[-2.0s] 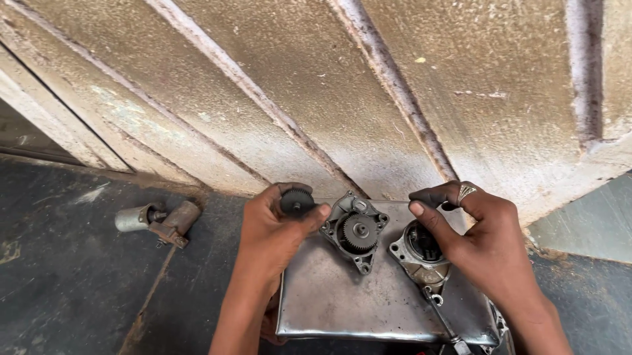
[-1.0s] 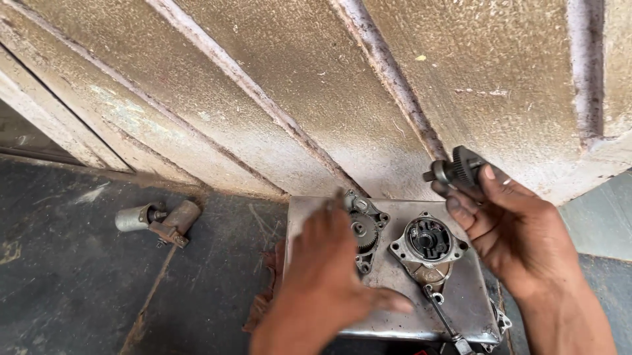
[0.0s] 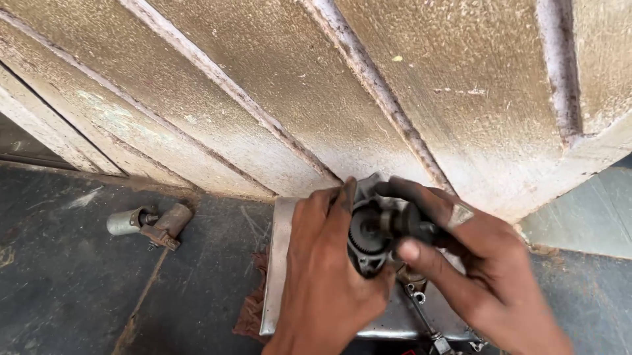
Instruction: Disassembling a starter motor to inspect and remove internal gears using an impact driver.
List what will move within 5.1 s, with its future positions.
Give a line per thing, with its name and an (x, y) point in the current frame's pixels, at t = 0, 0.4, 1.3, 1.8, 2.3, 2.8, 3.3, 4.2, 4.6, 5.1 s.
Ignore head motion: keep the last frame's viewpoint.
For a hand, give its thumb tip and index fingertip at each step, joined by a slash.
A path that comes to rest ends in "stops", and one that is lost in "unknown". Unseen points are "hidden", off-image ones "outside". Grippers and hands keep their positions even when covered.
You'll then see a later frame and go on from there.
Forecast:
small dark gear with splined shaft and bearing: (407, 223) (401, 222) (490, 186) (462, 218) (452, 241) (456, 230) (438, 228) (431, 234) (423, 241) (443, 232)
grey metal gear housing cover: (368, 225) (364, 220) (373, 212) (364, 200) (364, 206) (350, 194) (335, 187) (337, 191) (341, 186) (357, 192)
large steel gear with long shaft: (368, 228) (365, 224) (372, 222) (391, 223) (410, 224) (408, 218) (338, 203) (339, 202) (338, 195) (348, 197)
left hand: (380, 262)/(343, 180) (380, 255)/(344, 177) (396, 258)/(377, 202) (333, 207)/(375, 215) (355, 223)/(373, 203) (367, 228)/(366, 195) (366, 227)/(357, 193) (356, 228)/(350, 186) (353, 223)/(343, 191) (356, 219)/(349, 198)
right hand: (416, 243)/(420, 187) (421, 234)/(423, 185) (532, 190)/(482, 155) (460, 240)/(467, 199) (440, 271)/(453, 221) (443, 256)/(446, 203) (429, 251)/(431, 206) (423, 258)/(426, 214) (408, 267)/(415, 221) (423, 252)/(432, 207)

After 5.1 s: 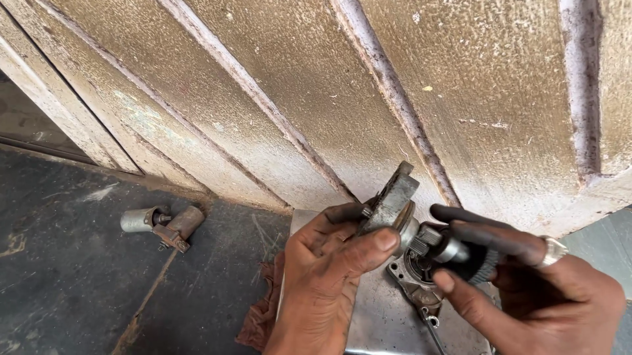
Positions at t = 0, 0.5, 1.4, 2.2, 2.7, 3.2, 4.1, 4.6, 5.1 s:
small dark gear with splined shaft and bearing: (464, 254) (458, 255) (448, 260) (492, 246) (497, 234) (482, 231) (486, 222) hidden hidden
grey metal gear housing cover: (393, 209) (390, 207) (384, 199) hidden hidden hidden (289, 202) (375, 239) (375, 239)
left hand: (381, 235)/(369, 212) (379, 236)/(372, 203) (379, 228)/(368, 194) (242, 264)/(252, 258) unknown
right hand: (442, 273)/(454, 229) (438, 274)/(450, 229) (430, 278)/(447, 239) (476, 266)/(500, 229) (479, 257)/(500, 218) (474, 255)/(486, 212) (494, 222)/(494, 200) (493, 299)/(487, 289) unknown

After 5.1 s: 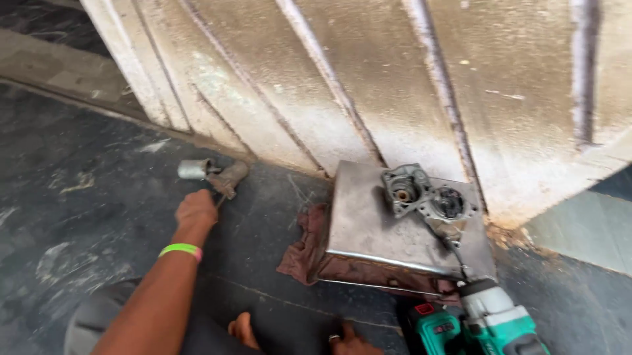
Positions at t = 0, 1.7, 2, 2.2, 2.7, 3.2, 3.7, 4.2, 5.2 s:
large steel gear with long shaft: hidden hidden hidden (368, 290) (546, 257) (465, 254) (476, 252) (486, 253) (480, 246)
small metal washer: hidden hidden hidden (332, 154) (493, 189) (474, 202) (462, 210) (470, 208) hidden
left hand: (214, 213)/(205, 204) (269, 187)/(258, 178) (324, 175)/(321, 176) (335, 151)/(336, 153) (480, 187)/(478, 195) (440, 214)/(472, 225) (452, 206)/(469, 211) (457, 205)/(471, 215) (473, 191)/(488, 214)

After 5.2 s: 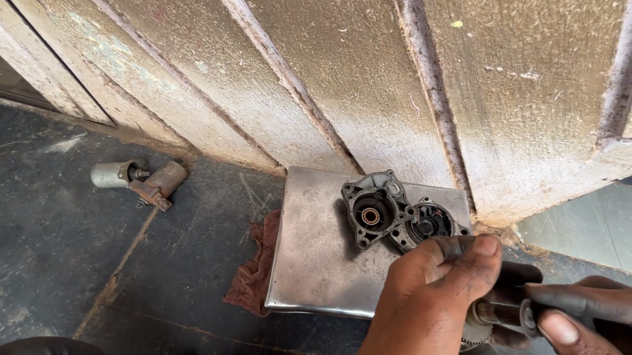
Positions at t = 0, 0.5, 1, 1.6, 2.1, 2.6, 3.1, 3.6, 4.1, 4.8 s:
grey metal gear housing cover: (375, 208) (375, 208) (375, 208) (390, 210) (390, 216) (387, 212) (392, 210) (388, 214) (421, 195) (483, 194)
large steel gear with long shaft: (484, 318) (483, 315) (523, 272) (483, 247) (393, 219) (403, 208) hidden hidden hidden hidden
left hand: (476, 233)/(495, 256) (470, 233)/(492, 255) (375, 152)/(363, 147) (411, 280)/(363, 179) (395, 275)/(364, 180) (399, 286)/(364, 176) (404, 285)/(364, 174) (404, 284)/(365, 174) (452, 275)/(384, 125) (509, 312)/(484, 162)

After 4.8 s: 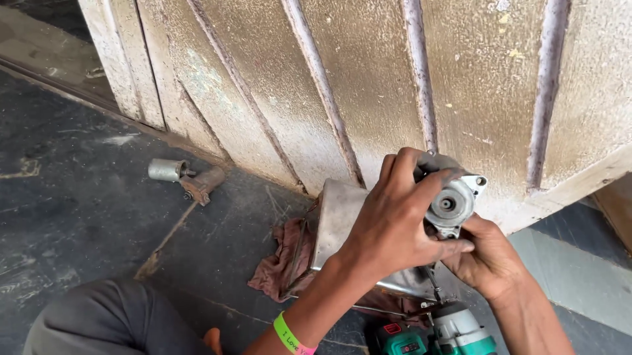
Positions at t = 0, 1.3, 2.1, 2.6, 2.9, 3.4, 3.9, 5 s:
grey metal gear housing cover: (451, 200) (422, 201) (408, 203) (418, 212) (407, 172) (393, 189) (393, 204) (409, 222)
large steel gear with long shaft: hidden (422, 217) (405, 204) (411, 214) (402, 174) (390, 189) (391, 205) (411, 223)
metal starter housing with brush holder: (424, 242) (424, 242) (424, 242) (424, 242) (424, 242) (422, 236) (473, 205) (463, 229)
left hand: (460, 256)/(456, 176) (400, 174)/(427, 185) (386, 190)/(406, 201) (402, 185)/(418, 201) (397, 156)/(404, 156) (383, 171)/(391, 174) (375, 179)/(393, 188) (393, 193)/(403, 198)
right hand: (450, 212)/(436, 205) (430, 226)/(421, 213) (432, 205)/(446, 204) (419, 222)/(427, 208) (494, 230)/(495, 225) (412, 268)/(417, 232) (474, 226)/(464, 207) (474, 250)/(483, 211)

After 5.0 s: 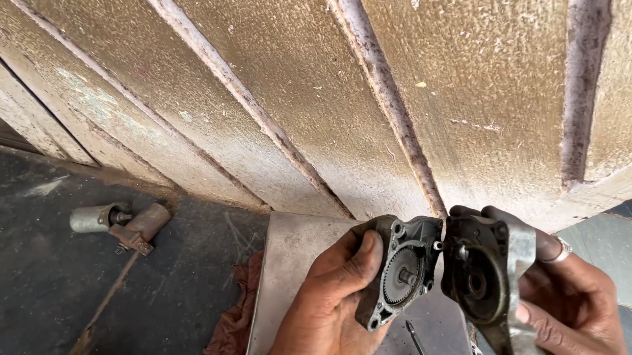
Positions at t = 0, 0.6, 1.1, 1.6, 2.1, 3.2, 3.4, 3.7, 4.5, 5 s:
grey metal gear housing cover: (400, 270) (417, 279) (407, 273) (417, 270) (421, 273) (412, 239) (405, 238) (402, 239) (394, 240) (391, 237)
metal starter housing with brush holder: (486, 278) (454, 280) (445, 281) (451, 273) (476, 287) (423, 266) (416, 262) (413, 264) stops
left hand: (365, 238)/(391, 229) (417, 259)/(416, 243) (411, 249)/(411, 236) (421, 253)/(423, 236) (456, 323)/(445, 231) (402, 281)/(400, 226) (398, 279)/(396, 229) (406, 285)/(398, 233) (399, 291)/(388, 232) (395, 286)/(385, 230)
right hand: (512, 298)/(519, 230) (461, 305)/(475, 226) (451, 296)/(466, 224) (447, 294)/(464, 221) (492, 314)/(496, 227) (435, 281)/(439, 239) (442, 280)/(441, 237) (440, 278)/(441, 238) (432, 279)/(434, 240) (426, 279)/(429, 240)

